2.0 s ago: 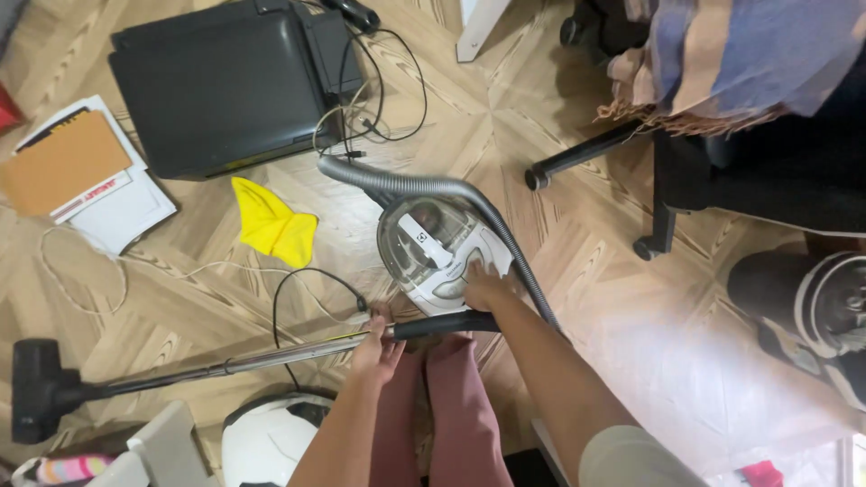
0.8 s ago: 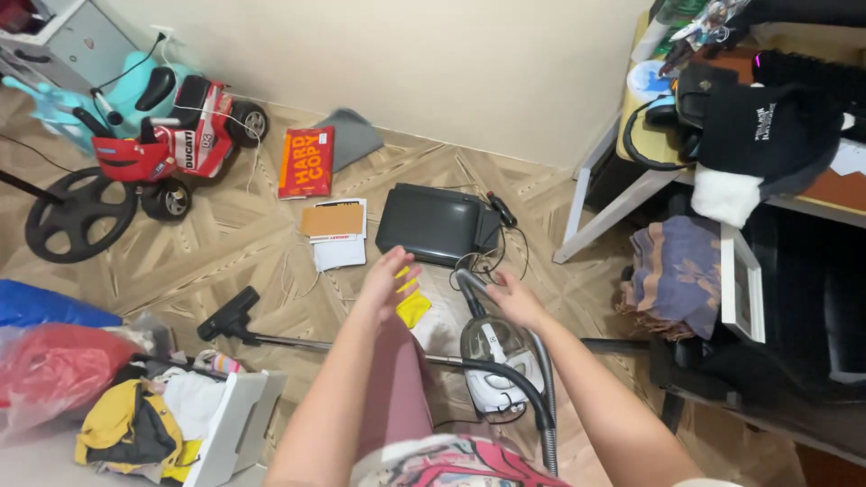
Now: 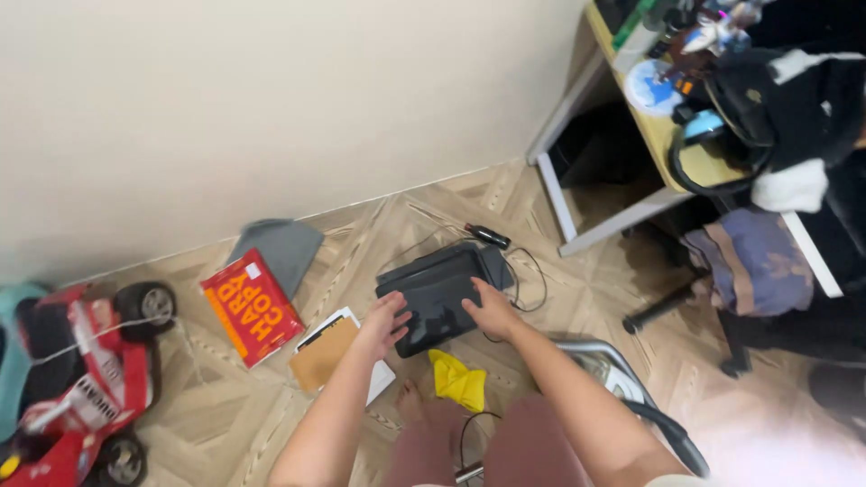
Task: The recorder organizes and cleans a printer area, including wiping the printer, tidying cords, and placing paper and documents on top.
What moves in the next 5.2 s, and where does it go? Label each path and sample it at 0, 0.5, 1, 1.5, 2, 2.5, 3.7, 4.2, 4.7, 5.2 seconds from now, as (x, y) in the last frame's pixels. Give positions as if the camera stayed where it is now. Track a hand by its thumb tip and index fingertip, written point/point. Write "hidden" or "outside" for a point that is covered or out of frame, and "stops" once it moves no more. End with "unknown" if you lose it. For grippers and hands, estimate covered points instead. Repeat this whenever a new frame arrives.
yellow cloth: (457, 381) (457, 381) (437, 356) (445, 367) (511, 220) (517, 188) (510, 222) (550, 259) stops
dark bottle with red cap: (489, 237) (489, 237) (489, 237) (489, 237) (489, 237) (489, 237) (489, 237) (461, 220) (487, 209) (491, 216)
left hand: (400, 296)/(400, 293) (414, 277)/(413, 276) (413, 275)/(408, 271) (413, 263)/(406, 250) (456, 235)/(451, 223) (463, 239)/(454, 226) (458, 241)/(453, 232) (453, 241)/(451, 233) (447, 233)/(447, 227) (446, 224)/(442, 222)
right hand: (464, 302)/(474, 276) (442, 289)/(448, 268) (422, 310)/(422, 309) (438, 350)/(434, 351) (514, 218)/(519, 212) (519, 185)/(524, 169) (519, 213)/(520, 211) (473, 228)/(476, 220) (485, 228)/(490, 212) (490, 228)/(493, 210)

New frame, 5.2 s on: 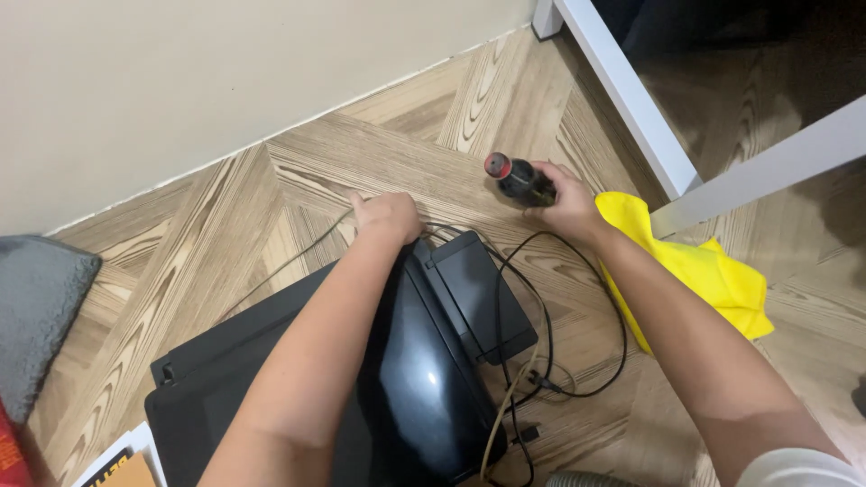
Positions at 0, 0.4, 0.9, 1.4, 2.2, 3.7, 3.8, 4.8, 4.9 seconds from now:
dark bottle with red cap: (522, 181) (510, 182) (507, 186) stops
thin ink tube: (341, 221) (333, 239) stops
left hand: (411, 220)/(403, 215) (418, 205)/(410, 210) stops

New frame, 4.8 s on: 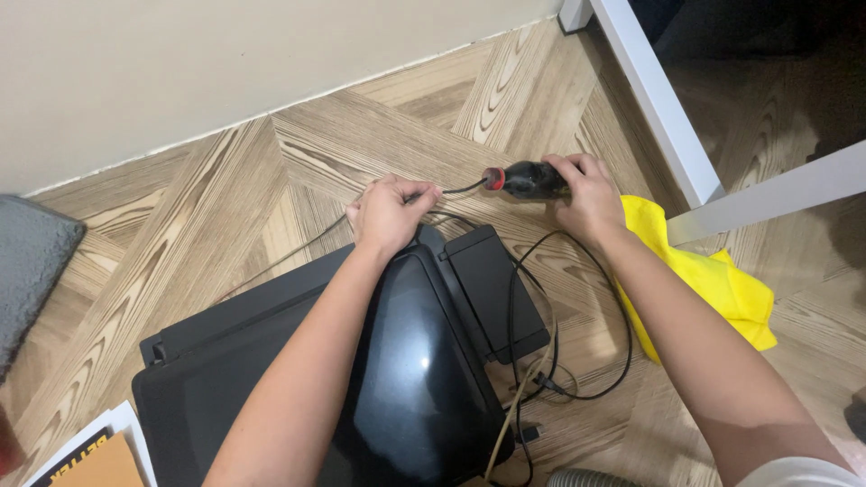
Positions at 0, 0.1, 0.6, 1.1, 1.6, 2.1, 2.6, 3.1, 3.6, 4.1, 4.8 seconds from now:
dark bottle with red cap: (529, 180) (528, 182) (526, 186) (522, 189) (517, 189) (514, 187) (504, 200) (494, 196) (511, 189) stops
right hand: (563, 205)/(546, 161) (565, 205)/(545, 163) (563, 206)/(544, 165) (556, 211)/(538, 168) (550, 213)/(532, 169) (542, 215)/(527, 171) (541, 220)/(518, 181) (528, 219)/(512, 177) (532, 215)/(524, 172) stops

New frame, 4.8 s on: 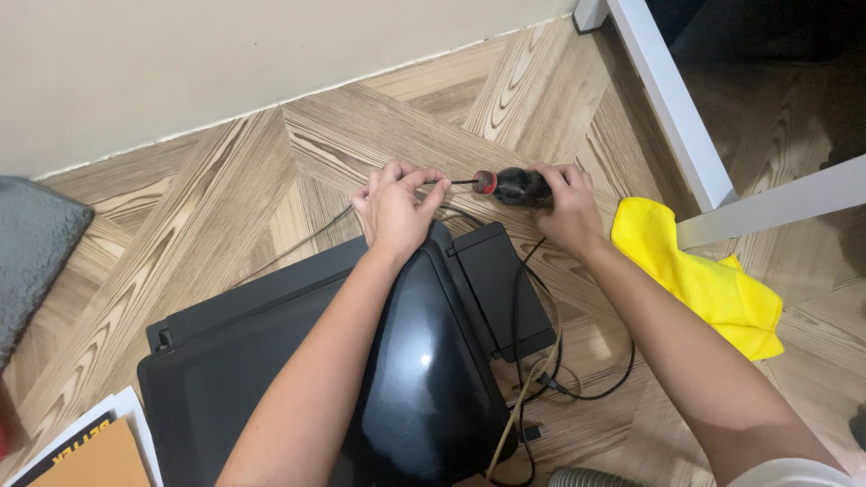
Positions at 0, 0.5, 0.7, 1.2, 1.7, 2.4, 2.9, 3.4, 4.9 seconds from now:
dark bottle with red cap: (518, 187) (516, 196) (519, 192) (514, 197) (506, 201) (508, 194) (515, 186) (527, 178) (631, 116)
left hand: (448, 187)/(440, 181) (447, 198)/(444, 190) (448, 199)/(444, 193) (447, 201)/(443, 196) (448, 201)/(443, 195) (444, 193)/(438, 188) (443, 195)/(437, 190) (445, 186)/(437, 182) (443, 176)/(428, 158)
right hand: (543, 214)/(532, 170) (548, 218)/(528, 175) (546, 218)/(528, 175) (546, 217)/(527, 175) (538, 223)/(518, 183) (539, 218)/(523, 177) (540, 209)/(531, 167) (550, 204)/(543, 161) (603, 145)/(606, 132)

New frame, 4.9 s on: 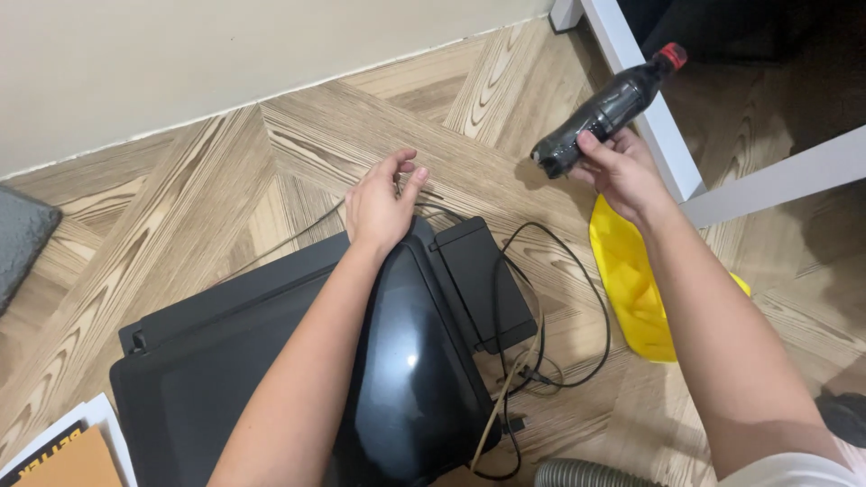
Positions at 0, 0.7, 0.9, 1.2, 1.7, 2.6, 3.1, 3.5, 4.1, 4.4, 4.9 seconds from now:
dark bottle with red cap: (606, 111) (594, 117) (588, 139) (591, 162) (586, 158) (532, 164) (523, 167) (508, 170) stops
thin ink tube: (338, 206) (338, 207) (338, 208) (329, 220) (336, 197) (355, 190) (357, 188) (357, 187) (354, 188) (352, 187) (348, 184)
left hand: (425, 171)/(410, 153) (424, 170)/(411, 155) (425, 170)/(410, 155) (415, 177)/(402, 159) (412, 201)/(400, 194) (462, 167)/(445, 169) (455, 158)/(447, 171) (452, 164)/(448, 164) (451, 172)/(450, 153) (454, 175)/(452, 165) (456, 180)/(452, 172)
right hand: (580, 140)/(583, 128) (559, 160)/(591, 126) (554, 177)/(598, 139) (553, 188)/(608, 153) (551, 205)/(601, 171) (513, 187)/(534, 135) (506, 192)/(523, 140) (496, 194)/(506, 141) (491, 197)/(495, 146) (489, 198)/(486, 149) (489, 199)/(481, 156)

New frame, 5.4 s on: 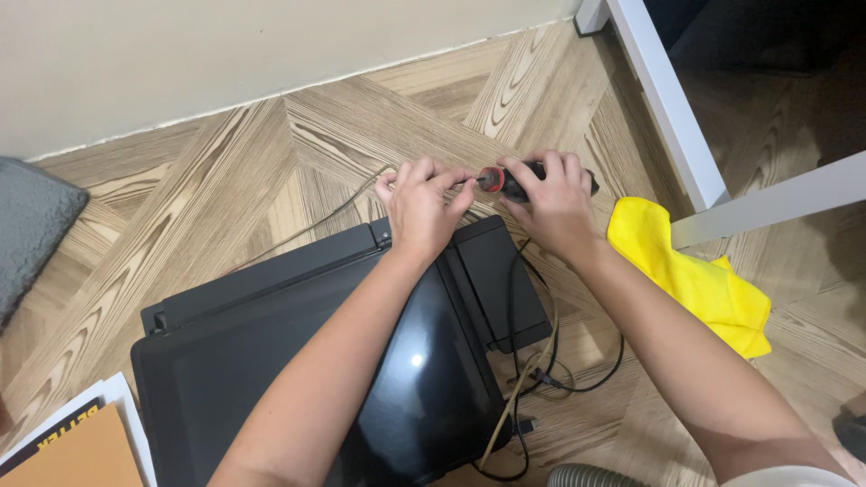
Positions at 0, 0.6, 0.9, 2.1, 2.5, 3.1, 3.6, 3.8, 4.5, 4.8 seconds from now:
yellow cloth: (691, 277) (691, 277) (691, 277) (691, 277) (691, 277) (691, 277) (671, 309) (683, 341) (699, 315) (699, 315)
dark bottle with red cap: (528, 179) (533, 183) (532, 186) (529, 191) (523, 196) (505, 233) (534, 245) (534, 245) (513, 231) (526, 224)
black printer: (332, 360) (332, 360) (332, 360) (332, 360) (332, 360) (332, 360) (332, 360) (332, 360) (351, 355) (357, 345)
left hand: (472, 186)/(468, 177) (469, 188)/(465, 179) (468, 189)/(465, 179) (469, 190)/(465, 182) (467, 181)/(448, 145) (300, 211)/(353, 201) (349, 246)/(400, 234) (350, 276)/(379, 242) (146, 431)/(171, 421) (178, 410)/(206, 399)
right hand: (504, 205)/(501, 163) (507, 206)/(498, 169) (504, 207)/(497, 171) (497, 210)/(493, 174) (504, 214)/(521, 168) (492, 229)/(499, 197) (625, 249)/(626, 212) (629, 268)/(631, 239) (536, 238)/(534, 201) (520, 241)/(523, 194)

